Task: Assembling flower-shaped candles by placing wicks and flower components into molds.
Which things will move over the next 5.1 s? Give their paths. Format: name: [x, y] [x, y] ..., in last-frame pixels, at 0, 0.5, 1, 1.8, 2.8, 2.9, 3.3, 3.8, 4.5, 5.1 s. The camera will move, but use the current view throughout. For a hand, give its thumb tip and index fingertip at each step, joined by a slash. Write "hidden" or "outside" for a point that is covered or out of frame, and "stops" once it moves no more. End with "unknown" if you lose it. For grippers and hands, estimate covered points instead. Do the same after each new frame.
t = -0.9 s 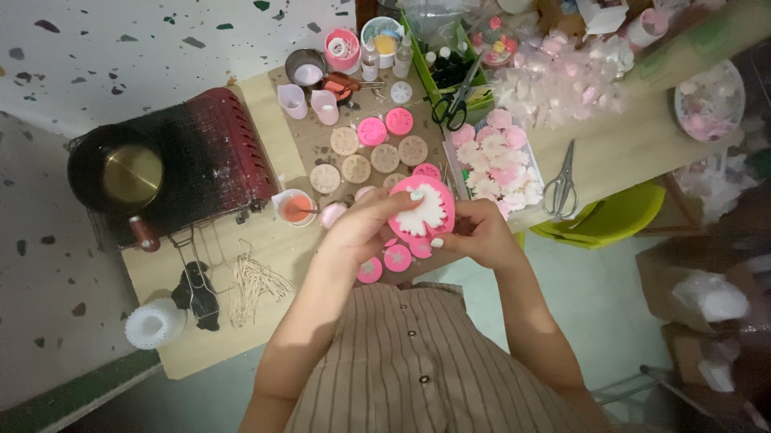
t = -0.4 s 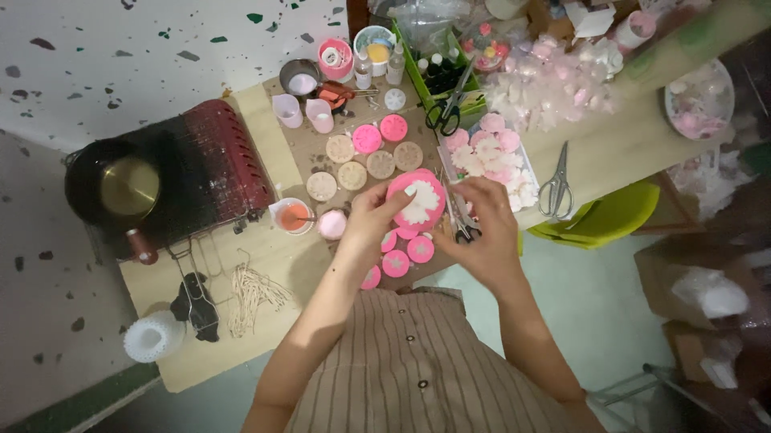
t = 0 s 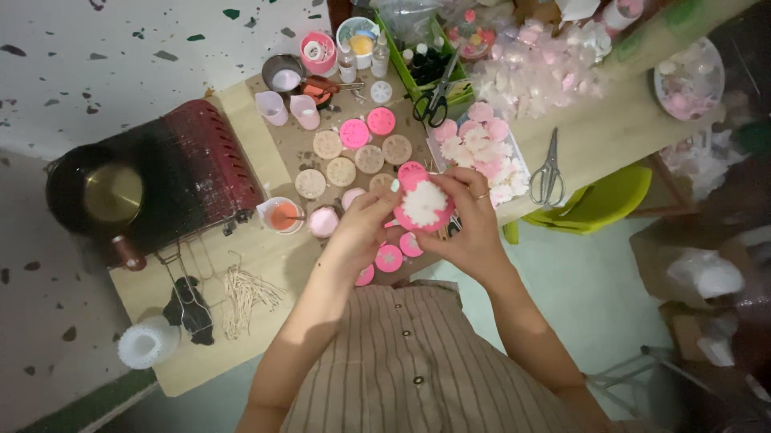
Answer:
large pink silicone flower mold: [424, 204] [425, 212] [422, 222] [433, 220] [324, 223] [276, 239] [195, 303] [187, 292] [211, 268] [227, 255]
white wax flower: [424, 203] [426, 209] [413, 224] [514, 177] [511, 171] [506, 181] stops
left hand: [394, 192]/[409, 195] [398, 196]/[410, 198] [400, 196]/[414, 202] [415, 204]/[426, 211] [294, 228]/[311, 216] [246, 245]/[266, 228] [166, 311]/[185, 288] [157, 298]/[177, 283] [181, 269]/[200, 259] [199, 261]/[216, 251]
right hand: [415, 233]/[432, 179] [421, 236]/[434, 182] [416, 245]/[432, 201] [507, 190]/[512, 193] [483, 183]/[481, 177] [441, 209]/[440, 207] [331, 275]/[327, 273] [308, 269]/[311, 268] [308, 273]/[306, 269] [279, 254]/[278, 247]

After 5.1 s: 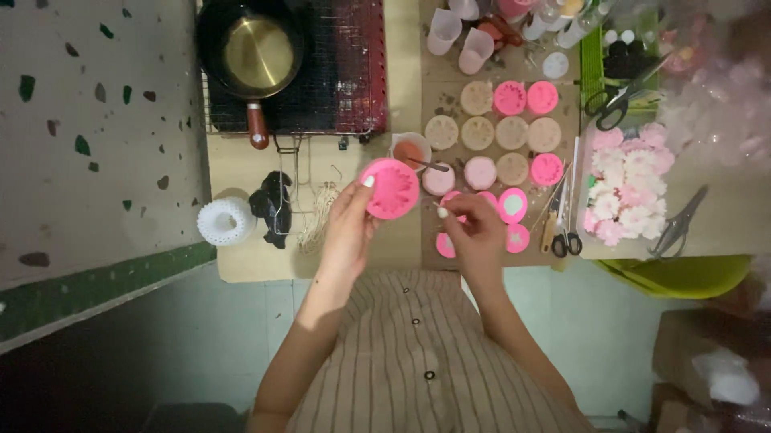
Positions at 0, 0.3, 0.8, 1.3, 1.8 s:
large pink silicone flower mold: [390, 189] [400, 192] [404, 193] [412, 198] [419, 200]
short thin candle wick: [437, 206] [410, 202] [415, 206] [423, 211] [427, 214]
left hand: [364, 184]/[376, 177] [381, 190]/[395, 182] [389, 193]/[398, 176] [397, 196]/[405, 178] [406, 202]/[411, 182]
right hand: [445, 214]/[448, 207] [418, 212]/[417, 203] [419, 212]/[426, 203] [423, 216]/[433, 207] [426, 215]/[433, 206]

